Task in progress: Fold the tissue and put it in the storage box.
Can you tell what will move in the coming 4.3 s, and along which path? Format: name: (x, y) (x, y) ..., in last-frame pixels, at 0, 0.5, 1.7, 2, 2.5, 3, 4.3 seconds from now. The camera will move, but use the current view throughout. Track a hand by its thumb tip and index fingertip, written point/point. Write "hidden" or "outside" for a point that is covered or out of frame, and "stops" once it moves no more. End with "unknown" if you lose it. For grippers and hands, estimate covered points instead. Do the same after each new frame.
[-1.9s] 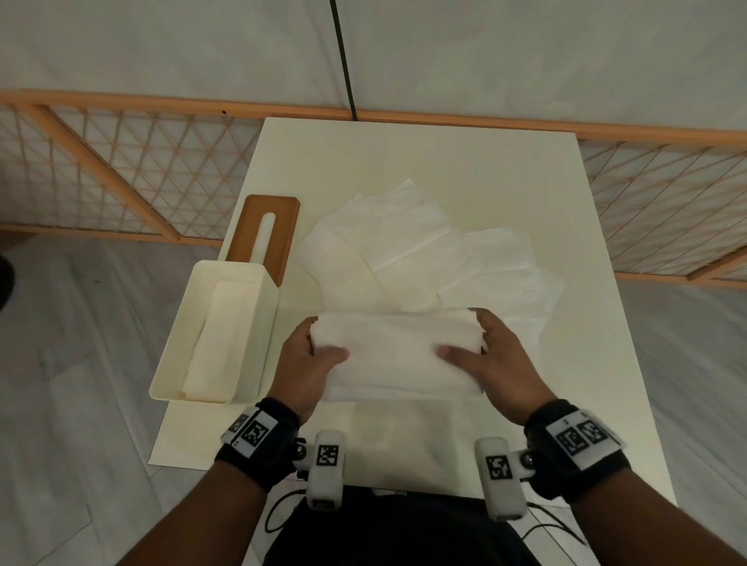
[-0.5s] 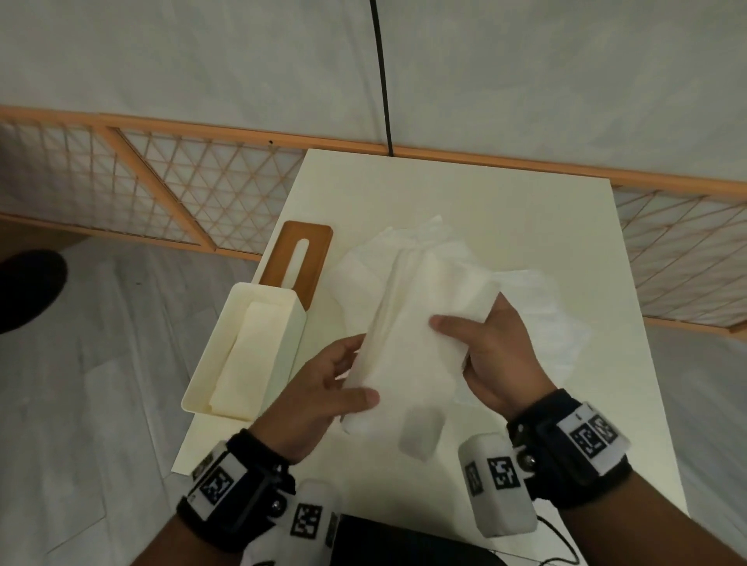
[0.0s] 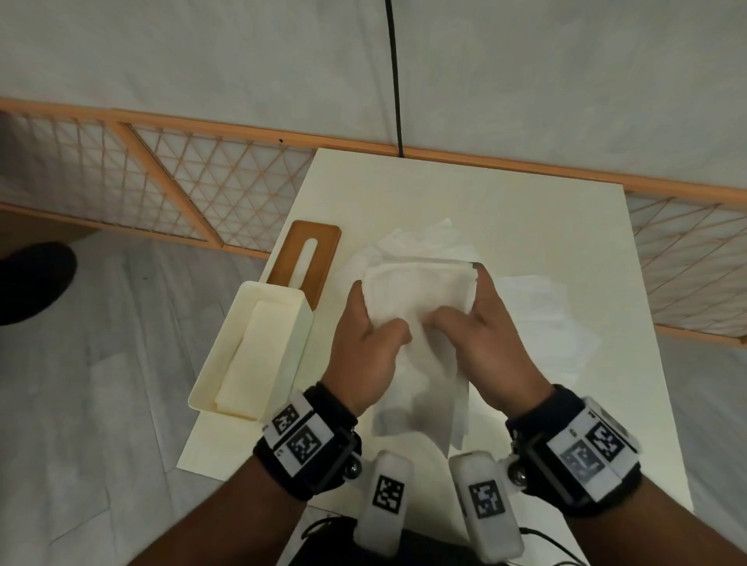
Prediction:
stack of folded white tissues: (418, 344) (392, 369) (241, 352) (243, 353) (243, 351) (248, 348) (266, 333)
left hand: (407, 329)/(398, 284) (387, 348)/(391, 305) (220, 392)/(205, 368) (220, 400)/(219, 373) (260, 400)/(259, 359) (261, 383)/(252, 358) (430, 245)/(440, 228)
right hand: (434, 315)/(436, 278) (410, 324)/(396, 294) (266, 305)/(257, 307) (268, 311)/(266, 316) (265, 345)/(254, 333) (268, 335)/(254, 318) (487, 392)/(497, 355)

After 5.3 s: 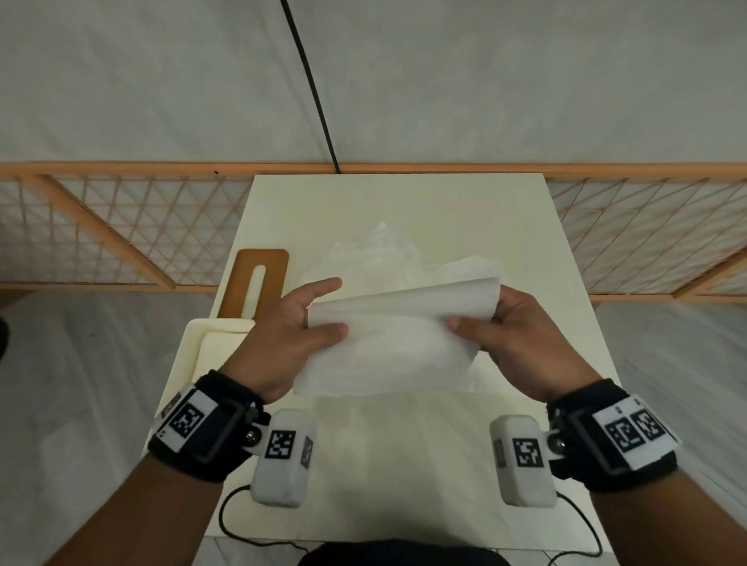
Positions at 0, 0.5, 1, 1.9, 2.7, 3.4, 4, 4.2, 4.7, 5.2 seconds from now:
white tissue sheet: (399, 336) (400, 331) (398, 355) (406, 449) (410, 451) (410, 451) (410, 451) (410, 451) hidden hidden
white tissue sheet: hidden hidden hidden (344, 320) (352, 312) (400, 363) (404, 383) (399, 393) (406, 454) (408, 445)
left hand: (345, 326)/(345, 283) (327, 330)/(322, 281) (331, 342)/(324, 322) (343, 448)/(354, 437) (343, 326)/(346, 329) (310, 320)/(324, 296) (321, 333)/(345, 356) (347, 378)/(346, 362) (354, 447)/(353, 438) (356, 429)/(358, 423)
right hand: (453, 318)/(444, 300) (474, 321)/(467, 301) (491, 306)/(463, 326) (466, 434)/(455, 411) (469, 406)/(472, 395) (445, 335)/(425, 325) (480, 368)/(465, 364) (467, 366)/(459, 367) (458, 441)/(452, 429) (462, 435)/(453, 421)

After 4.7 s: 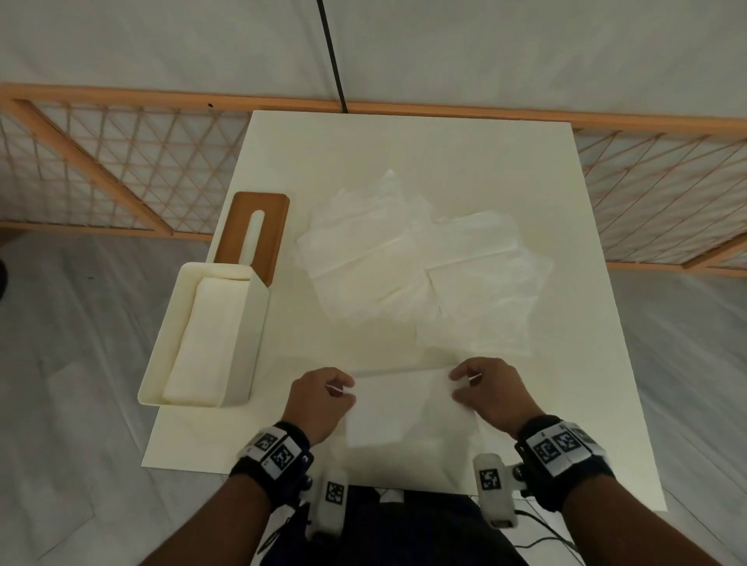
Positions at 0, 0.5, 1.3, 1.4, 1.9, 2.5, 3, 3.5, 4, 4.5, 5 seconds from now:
white tissue sheet: hidden (361, 274) (365, 268) (368, 265) (384, 298) (382, 327) (371, 317) (330, 302) (345, 291) (366, 320) (396, 345)
white tissue sheet: hidden hidden hidden hidden (390, 303) (389, 328) (388, 317) (435, 290) (434, 299) stops
left hand: (352, 397)/(352, 389) (355, 381)/(356, 375) (337, 285)/(315, 286) (337, 276)/(321, 277) (336, 305)/(330, 277) (329, 314)/(331, 307) (302, 312)/(307, 306) (310, 285)/(306, 276) (333, 265)/(345, 242) (320, 306)/(320, 279) (316, 311)/(336, 300)
right hand: (457, 396)/(452, 385) (461, 391)/(452, 377) (474, 373)/(473, 360) (472, 369)/(474, 357) (435, 290)/(411, 295) (431, 302)/(421, 297) (437, 294)/(443, 294) (471, 287)/(472, 294) (409, 277)/(386, 298) (440, 299)/(428, 284) (490, 316)/(480, 308)

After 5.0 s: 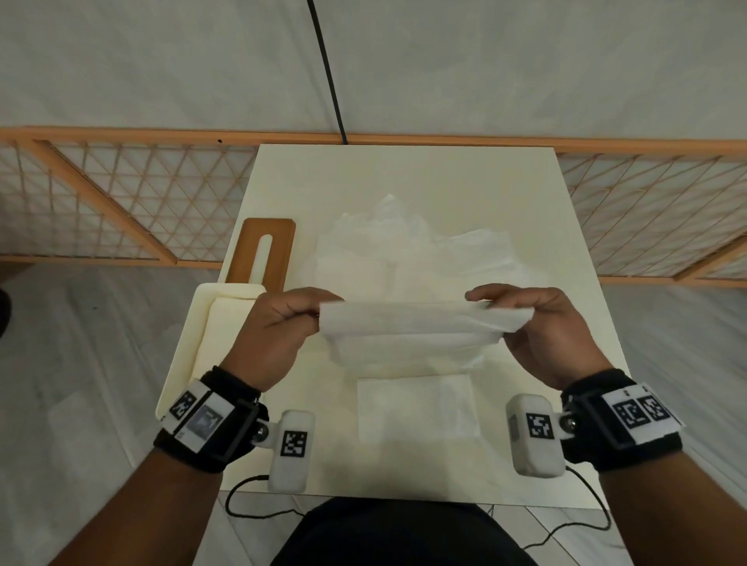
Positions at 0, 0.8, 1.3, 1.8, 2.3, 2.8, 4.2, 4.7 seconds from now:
white tissue sheet: (414, 330) (418, 405) (420, 399) (418, 411) (418, 411) (418, 411) hidden hidden
white tissue sheet: (439, 306) (439, 306) (439, 306) (443, 308) (402, 318) (409, 324) (413, 406) (413, 411)
left hand: (332, 319)/(351, 306) (362, 396)/(363, 390) (367, 380)/(363, 373) (391, 323)/(376, 312) (335, 335)/(348, 302) (344, 332)/(355, 319) (355, 410)/(359, 393) (359, 407)/(362, 396)
right hand: (492, 319)/(482, 311) (463, 404)/(460, 393) (469, 406)/(462, 392) (474, 368)/(479, 365) (430, 313)/(417, 301) (460, 331)/(447, 320) (470, 398)/(461, 383) (471, 405)/(459, 391)

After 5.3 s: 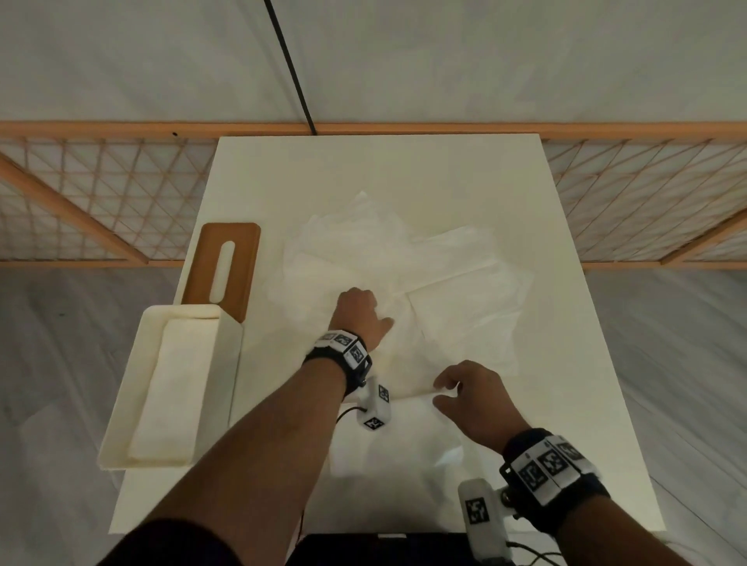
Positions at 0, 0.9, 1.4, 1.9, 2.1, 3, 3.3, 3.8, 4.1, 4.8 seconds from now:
white tissue sheet: (348, 298) (362, 331) (368, 349) (371, 387) (374, 407) (390, 435) (394, 447) stops
white tissue sheet: hidden hidden hidden hidden (335, 265) (335, 265) (335, 265) (339, 266) (370, 298) (365, 385)
left hand: (390, 315)/(372, 303) (356, 300)/(354, 301) (301, 336)/(311, 317) (247, 328)/(303, 366) (319, 395)/(318, 379) (338, 424)/(335, 421) (330, 326)/(326, 311) (321, 303)/(327, 305) (334, 293)/(328, 306) (325, 389)/(329, 362)
right hand: (439, 398)/(435, 388) (389, 323)/(378, 316) (422, 322)/(411, 310) (446, 343)/(437, 355) (438, 386)/(436, 367) (447, 418)/(437, 410) (432, 398)/(428, 390) (443, 380)/(442, 375) (429, 367)/(434, 300) (413, 365)/(414, 353)

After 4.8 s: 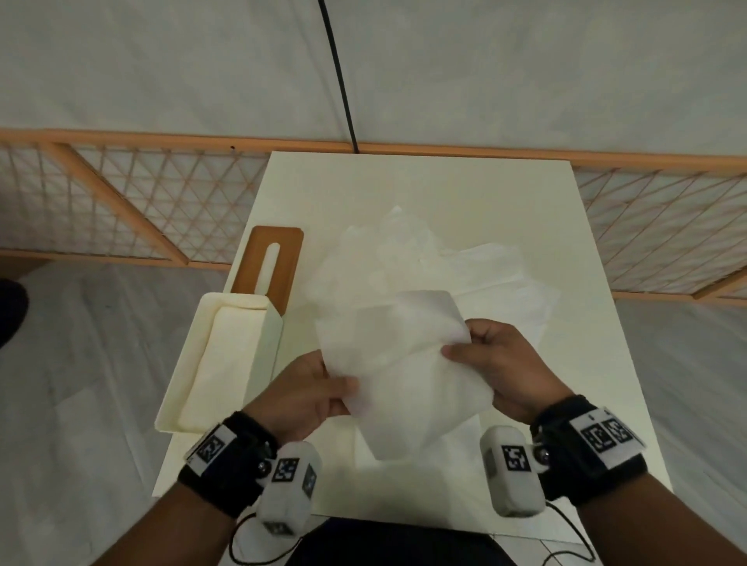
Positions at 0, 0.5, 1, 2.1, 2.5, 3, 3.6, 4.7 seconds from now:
white tissue sheet: (403, 370) (391, 373) (408, 391) (413, 433) stops
white tissue sheet: hidden hidden hidden (389, 312) (389, 312) (403, 313) (389, 332) (402, 374)
left hand: (366, 372)/(367, 352) (355, 376)/(356, 357) (334, 367)/(351, 367) (366, 420)/(366, 410) (367, 361)/(361, 351) (381, 304)/(379, 313) (385, 306)/(383, 302) (319, 334)/(340, 352)
right hand: (447, 356)/(447, 349) (447, 377)/(435, 359) (472, 368)/(461, 371) (467, 427)/(459, 408) (465, 419)/(462, 402) (475, 389)/(472, 378) (416, 321)/(410, 327) (468, 354)/(455, 358)

